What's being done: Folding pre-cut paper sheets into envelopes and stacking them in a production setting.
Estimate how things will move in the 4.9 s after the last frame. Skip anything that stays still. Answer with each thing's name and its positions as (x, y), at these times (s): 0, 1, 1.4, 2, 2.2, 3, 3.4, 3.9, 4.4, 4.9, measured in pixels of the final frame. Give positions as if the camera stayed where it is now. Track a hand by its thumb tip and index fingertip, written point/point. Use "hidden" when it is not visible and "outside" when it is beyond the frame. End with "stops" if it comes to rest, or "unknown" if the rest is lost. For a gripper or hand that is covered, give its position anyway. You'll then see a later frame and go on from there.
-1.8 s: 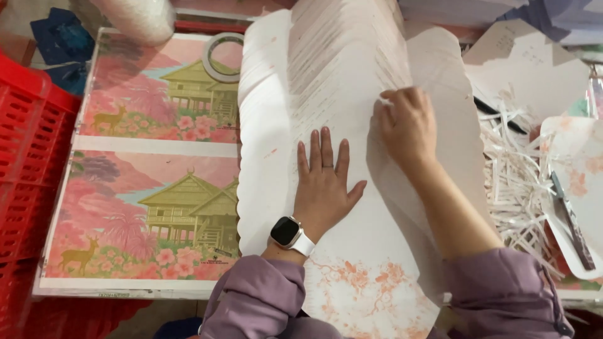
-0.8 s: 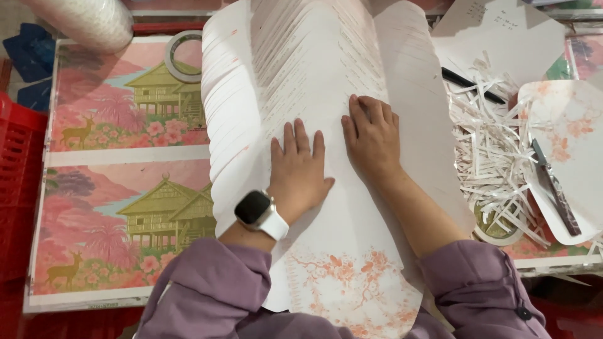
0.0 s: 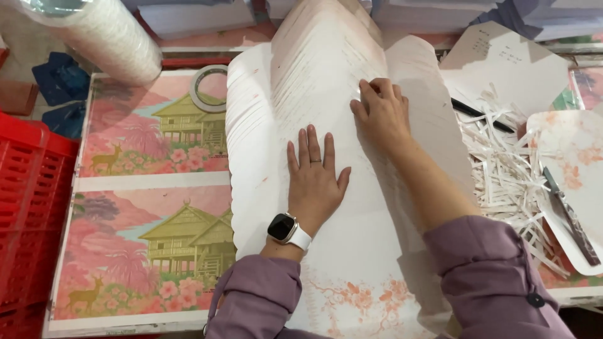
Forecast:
dark-handled utility knife: (571, 217) (571, 217) (571, 217) (571, 217) (571, 217) (571, 217) (571, 217) (571, 217) (571, 217) (557, 215)
left hand: (350, 168)/(328, 136) (351, 178)/(329, 146) (353, 185)/(331, 152) (352, 191)/(330, 159) (352, 192)/(330, 159) (354, 203)/(331, 170) (355, 211)/(333, 176) (355, 215)/(334, 180) (359, 217)/(339, 182) (352, 223)/(360, 224)
right hand: (354, 102)/(361, 86) (347, 109)/(361, 94) (348, 108)/(363, 95) (346, 98)/(360, 82) (347, 97)/(358, 84) (346, 95)/(358, 81) (346, 96)/(360, 80) (347, 96)/(358, 87) (543, 109)/(557, 126) (549, 206)/(559, 208)

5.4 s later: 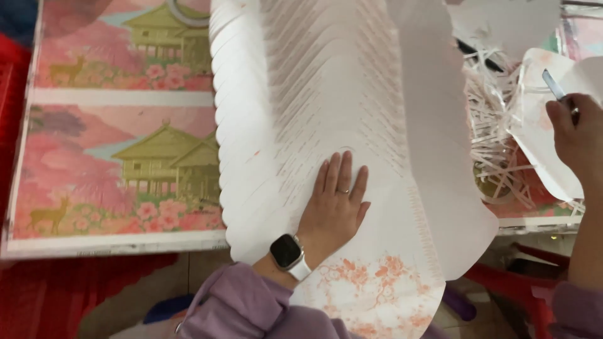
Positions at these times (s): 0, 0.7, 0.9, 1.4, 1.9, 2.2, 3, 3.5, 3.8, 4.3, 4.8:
dark-handled utility knife: (568, 105) (324, 178) (300, 159) (316, 127) (337, 107) (300, 59) (291, 27) (371, 68) (436, 101) hidden hidden
small bunch of white tape backing strips: hidden hidden (281, 150) (299, 111) (315, 94) (285, 57) (279, 17) outside (477, 70) (394, 153) (395, 129)
left hand: (370, 205)/(366, 169) (372, 229)/(361, 233) (374, 229)/(372, 216) (377, 233)/(385, 196) (362, 188)/(372, 152) (358, 189)/(367, 156) (363, 189)/(369, 153) (362, 186)/(367, 152) (343, 153)/(352, 133) (353, 151)/(352, 116) (355, 153)/(349, 117)
right hand: (559, 101)/(566, 104) (318, 179)/(293, 156) (311, 142)/(277, 122) (305, 121)/(284, 94) (329, 104)/(301, 76) (299, 62)/(277, 42) (292, 28)/(276, 0) outside (474, 79)/(486, 40) (390, 176)/(390, 146) (388, 144)/(390, 117)

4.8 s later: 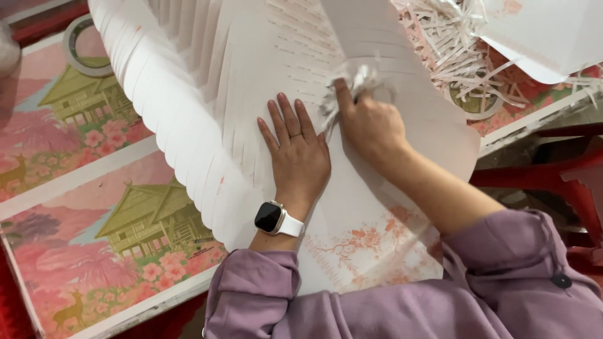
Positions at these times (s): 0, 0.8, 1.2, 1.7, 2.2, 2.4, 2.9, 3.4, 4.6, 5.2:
dark-handled utility knife: hidden (334, 44) (323, 21) outside outside hidden hidden hidden (474, 52) (474, 52)
small bunch of white tape backing strips: (351, 91) (302, 34) outside outside outside hidden hidden hidden hidden hidden
left hand: (320, 135)/(297, 102) (320, 136)/(297, 103) (322, 136)/(297, 102) (322, 136)/(298, 99) (323, 136)/(300, 99) (321, 135)/(299, 99) (321, 137)/(299, 104) (321, 139)/(299, 106) (322, 140)/(302, 107) (328, 143)/(326, 114)
right hand: (350, 110)/(340, 82) (312, 55)/(304, 22) outside (291, 8)/outside outside outside outside (388, 6)/outside (272, 70)/(284, 59) (292, 70)/(309, 60)

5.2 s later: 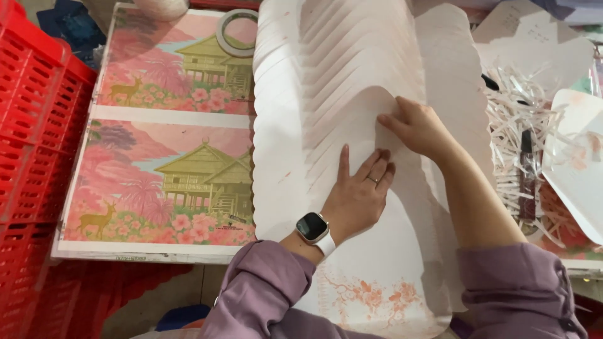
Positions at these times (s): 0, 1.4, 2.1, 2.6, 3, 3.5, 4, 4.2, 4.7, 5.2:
red and white floral envelope sheet with gold seal: (369, 256) (379, 263) (378, 265) (375, 268) (372, 270) (370, 270) (383, 269) (380, 269) (372, 265) (374, 264)
left hand: (384, 189)/(394, 165) (334, 242)/(344, 226) (315, 242)/(322, 243) (317, 235)/(321, 244) (314, 237)/(320, 246) (364, 268)/(369, 256) (453, 253)/(460, 242) (452, 263)/(463, 243) (453, 263)/(453, 252) (464, 259)/(451, 253)
right hand: (381, 119)/(396, 118) (461, 224)/(457, 213) (455, 234)/(448, 231) (472, 269)/(470, 250) (438, 261)/(440, 238) (438, 256)/(438, 239) (460, 297)/(466, 287) (445, 305)/(463, 285) (444, 309)/(459, 295) (444, 311)/(457, 291)

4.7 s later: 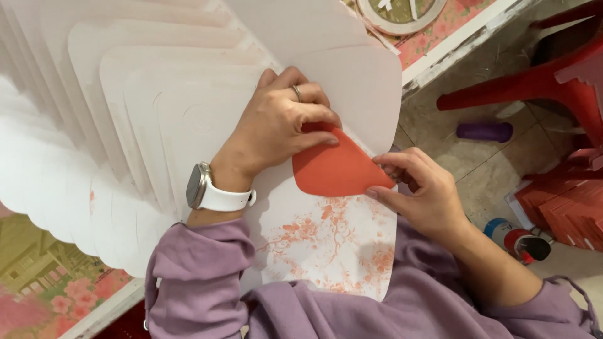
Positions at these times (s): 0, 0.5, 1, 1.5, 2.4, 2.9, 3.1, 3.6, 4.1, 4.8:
red and white floral envelope sheet with gold seal: (278, 196) (280, 192) (289, 192) (277, 192) (278, 204) (282, 219) (283, 214) (284, 208) (264, 233) (263, 218)
left hand: (340, 138)/(332, 127) (347, 125)/(333, 128) (337, 128)/(335, 116) (339, 119)/(328, 122) (259, 229)/(277, 213) (288, 213)/(268, 182) (218, 241)/(207, 222) (198, 186)/(154, 145) (172, 292)/(150, 289) (213, 255)/(166, 238)
right hand: (368, 190)/(375, 163) (370, 191)/(372, 160) (379, 177)/(375, 160) (367, 172)/(374, 162) (349, 154)/(353, 159) (320, 147)/(304, 132) (320, 148)/(303, 136) (317, 153)/(300, 140) (318, 149)/(299, 137) (319, 149)/(300, 133)

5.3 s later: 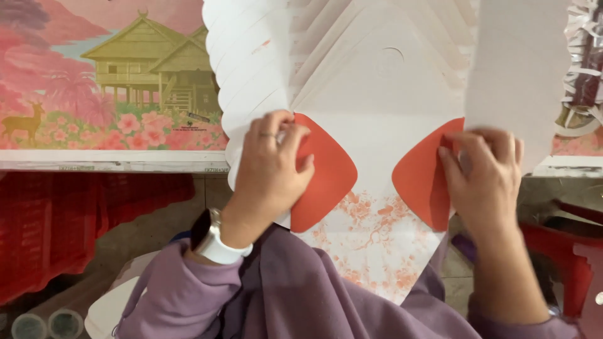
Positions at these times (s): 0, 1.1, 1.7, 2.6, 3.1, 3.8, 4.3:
red and white floral envelope sheet with gold seal: (375, 171) (383, 177) (387, 172) (377, 168) (373, 168) (367, 165) (254, 74)
left hand: (304, 156)/(305, 133) (334, 155)/(375, 137) (340, 153)/(379, 119) (356, 149)/(393, 146) (352, 171)/(386, 146) (277, 205)/(274, 170) (167, 169)/(170, 151)
right hand: (446, 152)/(449, 134) (410, 164)/(409, 141) (451, 163)/(463, 139) (433, 152)/(449, 128) (414, 165)/(416, 136) (407, 170)/(408, 142) (465, 155)/(477, 129)

